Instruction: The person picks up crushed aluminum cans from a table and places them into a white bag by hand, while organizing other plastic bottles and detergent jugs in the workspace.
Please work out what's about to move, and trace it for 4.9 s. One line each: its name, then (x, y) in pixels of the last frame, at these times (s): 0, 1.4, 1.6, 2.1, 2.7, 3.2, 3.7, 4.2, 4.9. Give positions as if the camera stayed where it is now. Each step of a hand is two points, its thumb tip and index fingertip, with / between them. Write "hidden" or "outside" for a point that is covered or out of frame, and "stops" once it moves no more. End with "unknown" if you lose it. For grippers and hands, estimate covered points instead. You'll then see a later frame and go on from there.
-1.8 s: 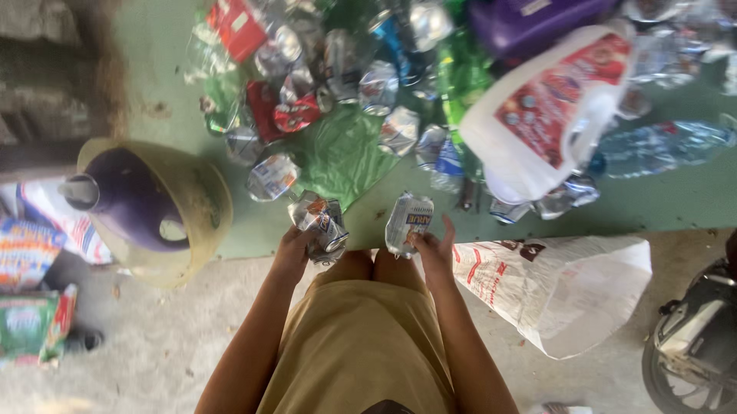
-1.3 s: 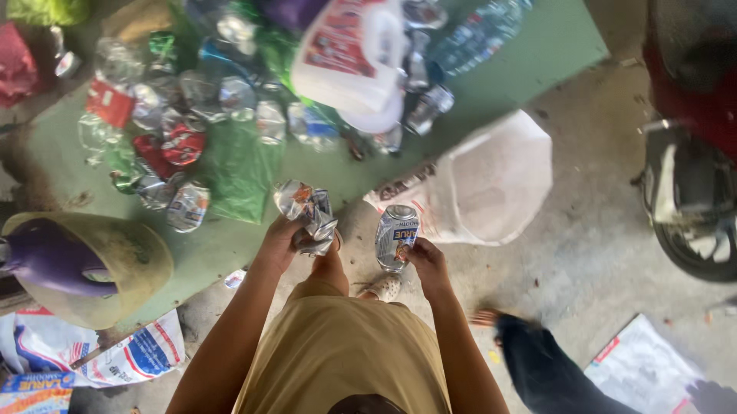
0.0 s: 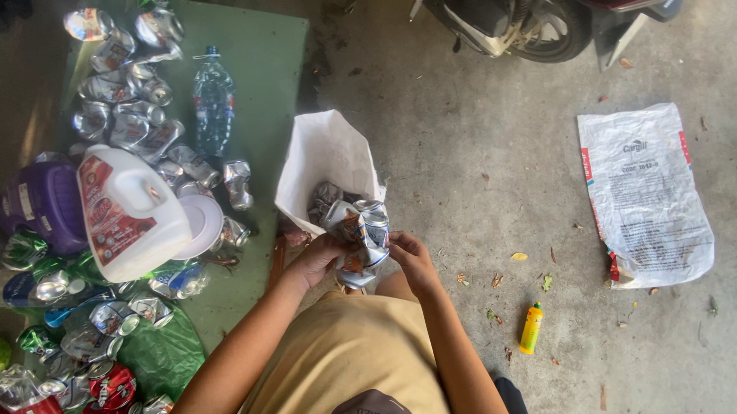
white woven sack: (328, 175) (313, 210) (310, 214) (277, 222) (336, 257) (349, 253) stops
left hand: (355, 249)/(364, 233) (327, 270)/(305, 275) (314, 281)/(306, 280) (273, 309)/(263, 299) (366, 299)/(338, 321) (365, 276)/(334, 294) (352, 244)/(318, 252) (360, 190)/(331, 207) (321, 132)/(298, 147)
right hand: (387, 244)/(382, 239) (354, 205)/(348, 202) (352, 201)/(352, 204) (333, 194)/(326, 200) (380, 228)/(392, 229) (388, 173)/(369, 155) (397, 139)/(374, 115) (406, 87)/(382, 76) (374, 42)/(350, 33)

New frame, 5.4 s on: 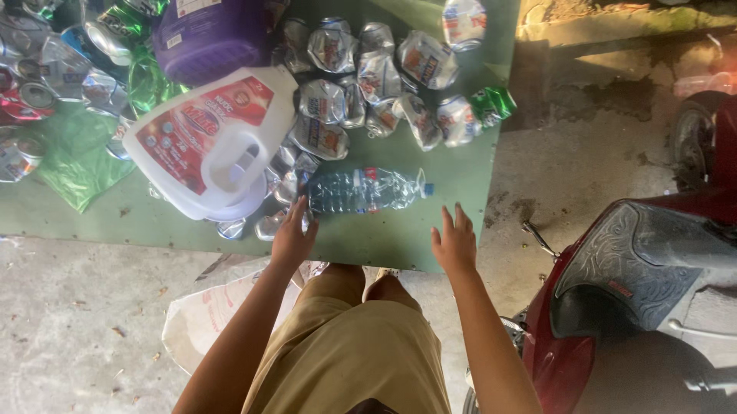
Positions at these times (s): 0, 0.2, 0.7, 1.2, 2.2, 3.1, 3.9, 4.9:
crushed silver beer can: (295, 178) (295, 178) (295, 178) (315, 174) (302, 196) (318, 195) (427, 295) (418, 365)
crushed silver beer can: (419, 121) (419, 121) (419, 121) (443, 128) (435, 205) (441, 206) (458, 315) (451, 359)
clear blue plastic water bottle: (366, 190) (366, 190) (366, 190) (366, 190) (370, 207) (368, 239) stops
left hand: (316, 222)/(303, 196) (318, 198)/(309, 170) (321, 184)/(320, 157) (319, 194)/(312, 184) (313, 233)/(311, 217) (314, 223)/(308, 222) (409, 341)/(418, 339) outside
right hand: (434, 230)/(446, 207) (423, 189)/(432, 164) (423, 156)/(438, 136) (433, 167)/(447, 152) (430, 247)/(440, 228) (436, 238)/(439, 224) (474, 351)/(472, 336) (461, 409)/(458, 395)

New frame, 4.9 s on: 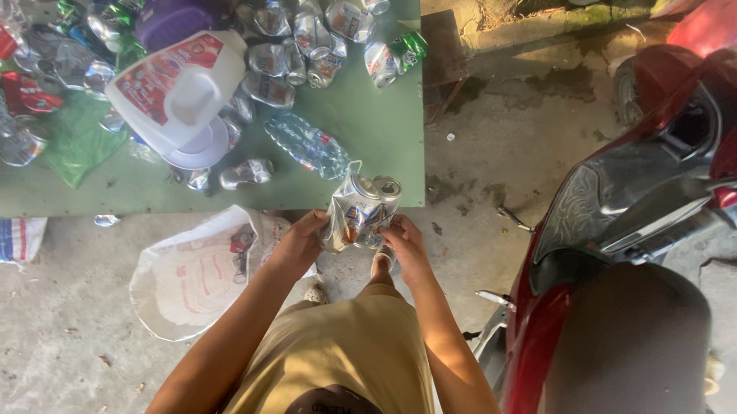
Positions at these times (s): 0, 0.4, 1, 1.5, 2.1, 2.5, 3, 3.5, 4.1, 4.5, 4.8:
crushed silver beer can: (352, 213) (305, 247) (209, 285) (166, 312) (166, 285) hidden hidden hidden hidden hidden hidden
crushed silver beer can: (382, 209) (327, 225) (217, 262) (169, 289) hidden hidden hidden hidden hidden hidden hidden
dented silver can: (246, 174) (246, 174) (246, 174) (246, 174) (246, 174) (246, 174) (246, 174) (246, 174) (246, 174) (246, 174) (210, 156)
left hand: (321, 216)/(331, 214) (269, 254)/(282, 253) (171, 301)/(189, 295) (131, 330)/(157, 321) (161, 315)/(154, 305) (176, 328)/(165, 309) (210, 271)/(202, 242) (255, 224)/(249, 196) (252, 170)/(261, 174) (222, 114)/(225, 93) (219, 105)/(211, 86)
right hand: (384, 230)/(383, 223) (325, 261)/(330, 249) (231, 302)/(236, 288) (199, 317)/(198, 308) (259, 288)/(252, 270) (316, 274)/(317, 253) (363, 290)/(374, 260) (406, 255)/(396, 237) (402, 213)/(399, 217) (350, 139)/(344, 134) (315, 138)/(312, 134)

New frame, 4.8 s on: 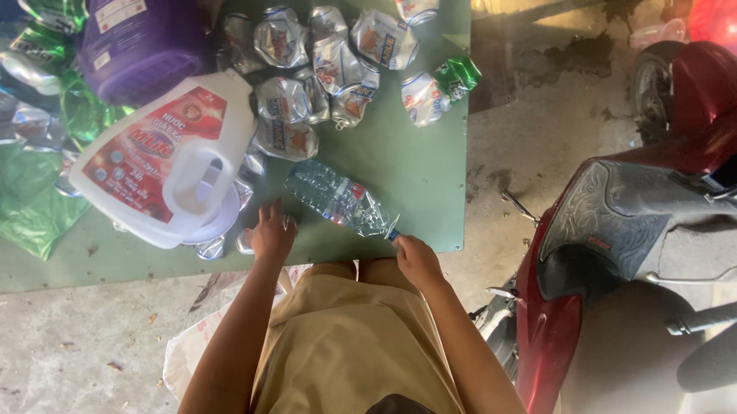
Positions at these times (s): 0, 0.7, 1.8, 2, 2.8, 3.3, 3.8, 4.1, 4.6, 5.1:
dented silver can: (258, 237) (253, 239) (417, 364) (414, 379) outside (275, 398) hidden hidden hidden hidden
left hand: (291, 221)/(277, 200) (284, 228)/(277, 217) (390, 397)/(393, 377) (399, 411)/(380, 386) outside outside/(259, 406) (255, 370)/(235, 361) (252, 366)/(234, 360) (270, 364)/(255, 359) (286, 399)/(270, 397)
right hand: (402, 250)/(397, 245) (425, 252)/(421, 248) (441, 365)/(429, 342) (433, 374)/(422, 353) outside/(340, 410) (304, 382)/(304, 366) (295, 314)/(305, 295) (273, 305)/(272, 273) (313, 301)/(330, 277) (333, 311)/(320, 285)

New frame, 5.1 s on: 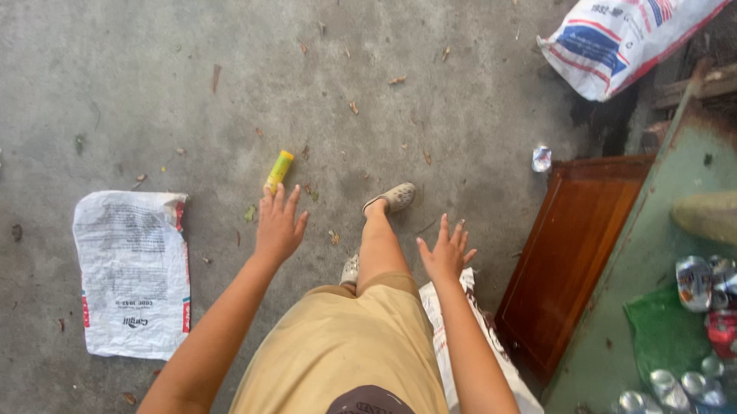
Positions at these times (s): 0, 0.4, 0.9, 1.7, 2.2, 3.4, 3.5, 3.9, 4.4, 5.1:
flattened silver and orange Larue can: (694, 283) (694, 283) (694, 283) (694, 283) (694, 283) outside outside outside outside outside
crushed red can: (723, 334) (723, 334) (723, 334) (723, 334) (723, 334) outside outside outside outside outside
left hand: (305, 214)/(295, 186) (332, 182)/(321, 151) outside outside outside outside outside outside outside outside
right hand: (420, 243)/(448, 217) (441, 223)/(466, 196) (525, 88)/(563, 58) outside outside outside outside outside outside outside

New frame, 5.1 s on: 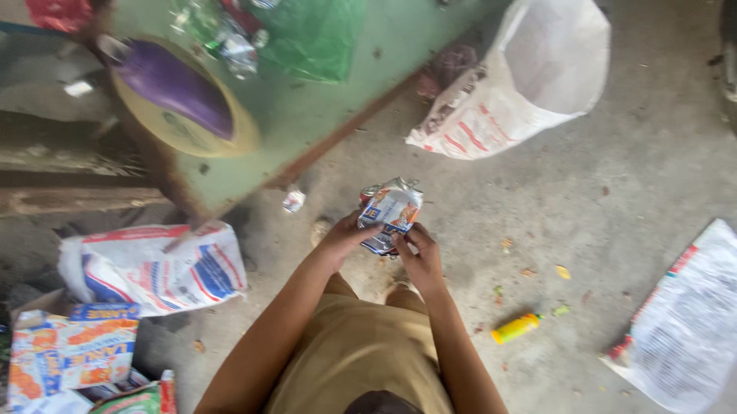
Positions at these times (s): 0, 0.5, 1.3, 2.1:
flattened silver and orange Larue can: (390, 213) (491, 235) (496, 118) (444, 65)
crushed red can: (373, 198) (468, 259) (464, 170) (467, 75)
left hand: (378, 228)/(381, 216) (475, 243)/(474, 239) (478, 123)/(479, 134) (445, 86)/(431, 87)
right hand: (395, 237)/(392, 231) (490, 253)/(484, 243) (497, 151)/(488, 153) (474, 69)/(473, 66)

